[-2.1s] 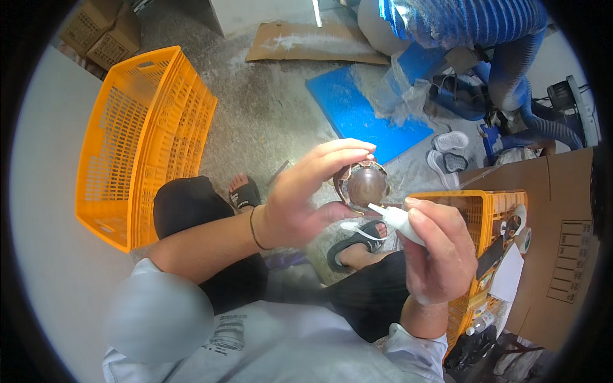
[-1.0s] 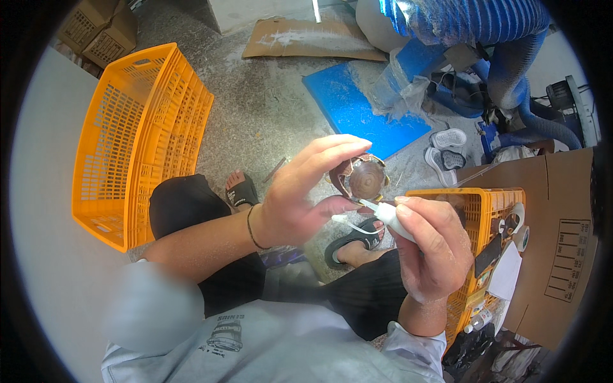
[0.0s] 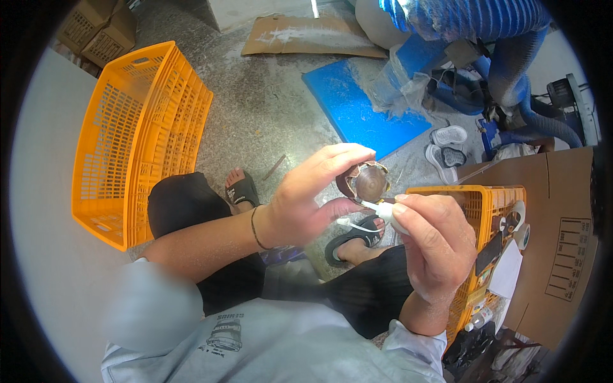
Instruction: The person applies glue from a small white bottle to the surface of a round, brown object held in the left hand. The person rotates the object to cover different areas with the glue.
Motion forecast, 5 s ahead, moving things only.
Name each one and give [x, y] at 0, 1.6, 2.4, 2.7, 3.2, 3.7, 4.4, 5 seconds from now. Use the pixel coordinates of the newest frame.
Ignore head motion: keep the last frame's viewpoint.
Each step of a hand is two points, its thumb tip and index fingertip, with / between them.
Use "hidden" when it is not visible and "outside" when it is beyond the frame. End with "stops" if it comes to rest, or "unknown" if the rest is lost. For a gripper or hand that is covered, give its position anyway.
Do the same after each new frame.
round brown object with jagged rim: [364, 182] [362, 174] [363, 176] [363, 177] [362, 176] [371, 150] [392, 119] [379, 117]
small white glue bottle: [392, 214] [401, 209] [400, 210] [399, 210] [404, 207] [438, 165] [462, 152] [452, 152]
left hand: [352, 206]/[374, 152] [348, 203]/[362, 142] unknown
right hand: [392, 224]/[401, 206] [398, 218]/[410, 198] [396, 220]/[408, 201] [396, 222]/[406, 203] [402, 216]/[413, 194] [440, 176]/[433, 145] [461, 165]/[460, 126] [447, 165]/[451, 126]

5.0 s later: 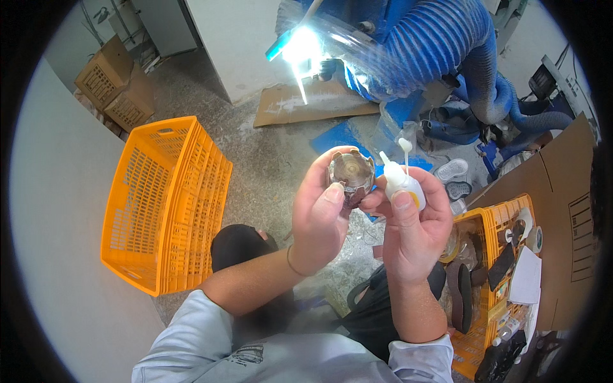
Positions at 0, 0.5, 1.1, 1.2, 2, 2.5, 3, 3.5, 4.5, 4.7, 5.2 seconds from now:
round brown object with jagged rim: [351, 174] [348, 176] [346, 182] [344, 183] [327, 205] [331, 223] [334, 224] [337, 226] stops
small white glue bottle: [402, 186] [393, 188] [386, 192] [383, 194] [377, 220] [364, 245] stops
left hand: [335, 190]/[346, 147] [331, 184]/[350, 152] [326, 187]/[350, 162] [325, 187]/[352, 165] [316, 210]/[342, 184] [320, 239]/[343, 197] [322, 241]/[345, 198] [321, 245]/[348, 200] [325, 247]/[350, 203] stops
right hand: [398, 196]/[400, 168] [385, 198]/[390, 171] [375, 200]/[382, 176] [374, 203]/[380, 178] [368, 231]/[375, 207] [361, 253]/[362, 234] stops

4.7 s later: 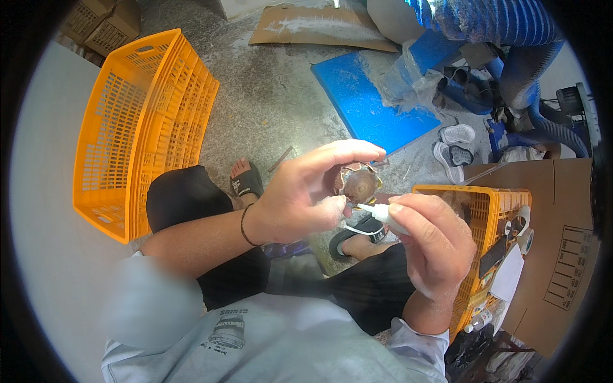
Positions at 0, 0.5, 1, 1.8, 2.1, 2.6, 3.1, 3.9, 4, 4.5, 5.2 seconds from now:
round brown object with jagged rim: [358, 183] [358, 183] [359, 182] [362, 184] [362, 175] [370, 122] [365, 100] [361, 96] [361, 97] [359, 100] [359, 108]
small white glue bottle: [389, 216] [388, 218] [392, 215] [392, 218] [410, 206] [418, 169] [417, 145] [418, 137] [422, 138] [425, 141] [428, 151]
left hand: [337, 206]/[375, 149] [338, 207]/[377, 148] [338, 205]/[378, 148] [338, 207]/[381, 152] [359, 196]/[380, 142] [371, 138]/[377, 87] [368, 112]/[370, 68] [356, 116]/[361, 65] [355, 116]/[358, 64] [357, 125]/[356, 64] [348, 138]/[362, 72]
right hand: [385, 226]/[397, 205] [385, 228]/[396, 206] [388, 226]/[399, 204] [391, 227]/[400, 207] [394, 216]/[408, 197] [385, 150]/[395, 164] [381, 127]/[387, 126] [386, 116]/[389, 121] [386, 116]/[392, 121] [386, 119]/[397, 125] [384, 133]/[400, 149]

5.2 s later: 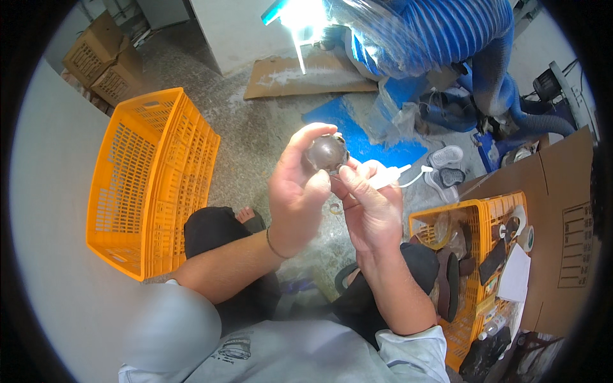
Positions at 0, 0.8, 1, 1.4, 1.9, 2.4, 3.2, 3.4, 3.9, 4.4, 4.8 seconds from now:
round brown object with jagged rim: [326, 155] [330, 161] [330, 160] [328, 159] [326, 157] [329, 157] [329, 159] [331, 160] [345, 185] [337, 173] [332, 165]
small white glue bottle: [384, 178] [386, 185] [384, 184] [383, 183] [377, 176] [379, 179] [381, 181] [384, 184] [403, 210] [395, 197] [389, 191]
left hand: [320, 179]/[326, 126] [325, 186]/[334, 133] [324, 187]/[334, 133] [326, 183]/[332, 133] [324, 172]/[325, 132] [328, 175]/[329, 131] [329, 177]/[332, 130] [329, 186]/[335, 135] [341, 210]/[336, 146] [336, 200]/[331, 134] [326, 189]/[330, 128]
right hand: [346, 171]/[361, 181] [348, 179]/[360, 186] [349, 178]/[360, 184] [345, 179]/[357, 186] [343, 171]/[350, 173] [344, 175]/[354, 175] [349, 173]/[354, 178] [350, 180]/[359, 184] [358, 205]/[375, 208] [351, 190]/[365, 199] [346, 183]/[355, 191]

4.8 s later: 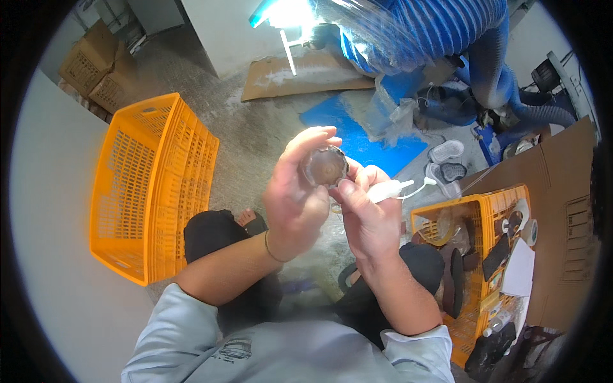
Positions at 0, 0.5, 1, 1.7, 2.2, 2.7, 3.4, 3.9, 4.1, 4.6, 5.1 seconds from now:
round brown object with jagged rim: [325, 167] [327, 167] [324, 166] [323, 164] [331, 162] [335, 167] [324, 155] [337, 179] [339, 185] [347, 199] [347, 202]
small white glue bottle: [384, 191] [387, 191] [384, 189] [381, 186] [384, 182] [383, 182] [389, 179] [382, 209] [380, 215] [381, 224] [372, 227]
left hand: [320, 191]/[321, 129] [319, 197]/[326, 132] [324, 195]/[322, 133] [327, 190]/[320, 131] [333, 189]/[330, 134] [337, 182]/[332, 142] [335, 175]/[322, 130] [328, 195]/[345, 152] [339, 211]/[347, 158] [344, 225]/[349, 171] [346, 229]/[351, 177]
right hand: [341, 183]/[350, 191] [343, 184]/[355, 194] [340, 184]/[356, 196] [341, 181]/[355, 191] [352, 176]/[358, 182] [357, 181]/[360, 179] [362, 178]/[364, 181] [365, 222]/[378, 201] [369, 224]/[376, 203] [378, 234]/[384, 209] [372, 238]/[374, 216]

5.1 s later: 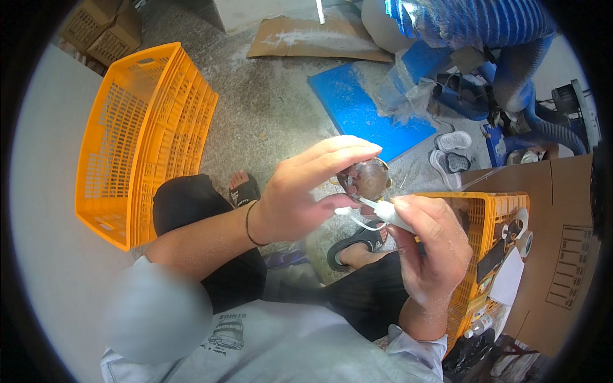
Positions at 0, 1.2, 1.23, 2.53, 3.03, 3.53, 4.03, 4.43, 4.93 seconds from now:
round brown object with jagged rim: [365, 179] [365, 180] [365, 180] [378, 140] [386, 116] [387, 117] [378, 117] [368, 118] [343, 134]
small white glue bottle: [393, 214] [387, 211] [387, 211] [435, 169] [447, 158] [447, 163] [442, 165] [422, 163] [401, 161]
left hand: [359, 211]/[375, 151] [356, 207]/[377, 155] [356, 207]/[377, 155] [367, 172]/[363, 78] [377, 148]/[360, 54] [381, 150]/[369, 55] [355, 141]/[373, 58] [342, 141]/[370, 66] [316, 132]/[357, 94]
right hand: [388, 226]/[398, 202] [389, 240]/[397, 204] [389, 240]/[397, 204] [445, 182]/[434, 143] [455, 174]/[447, 127] [459, 182]/[448, 132] [452, 184]/[444, 133] unknown

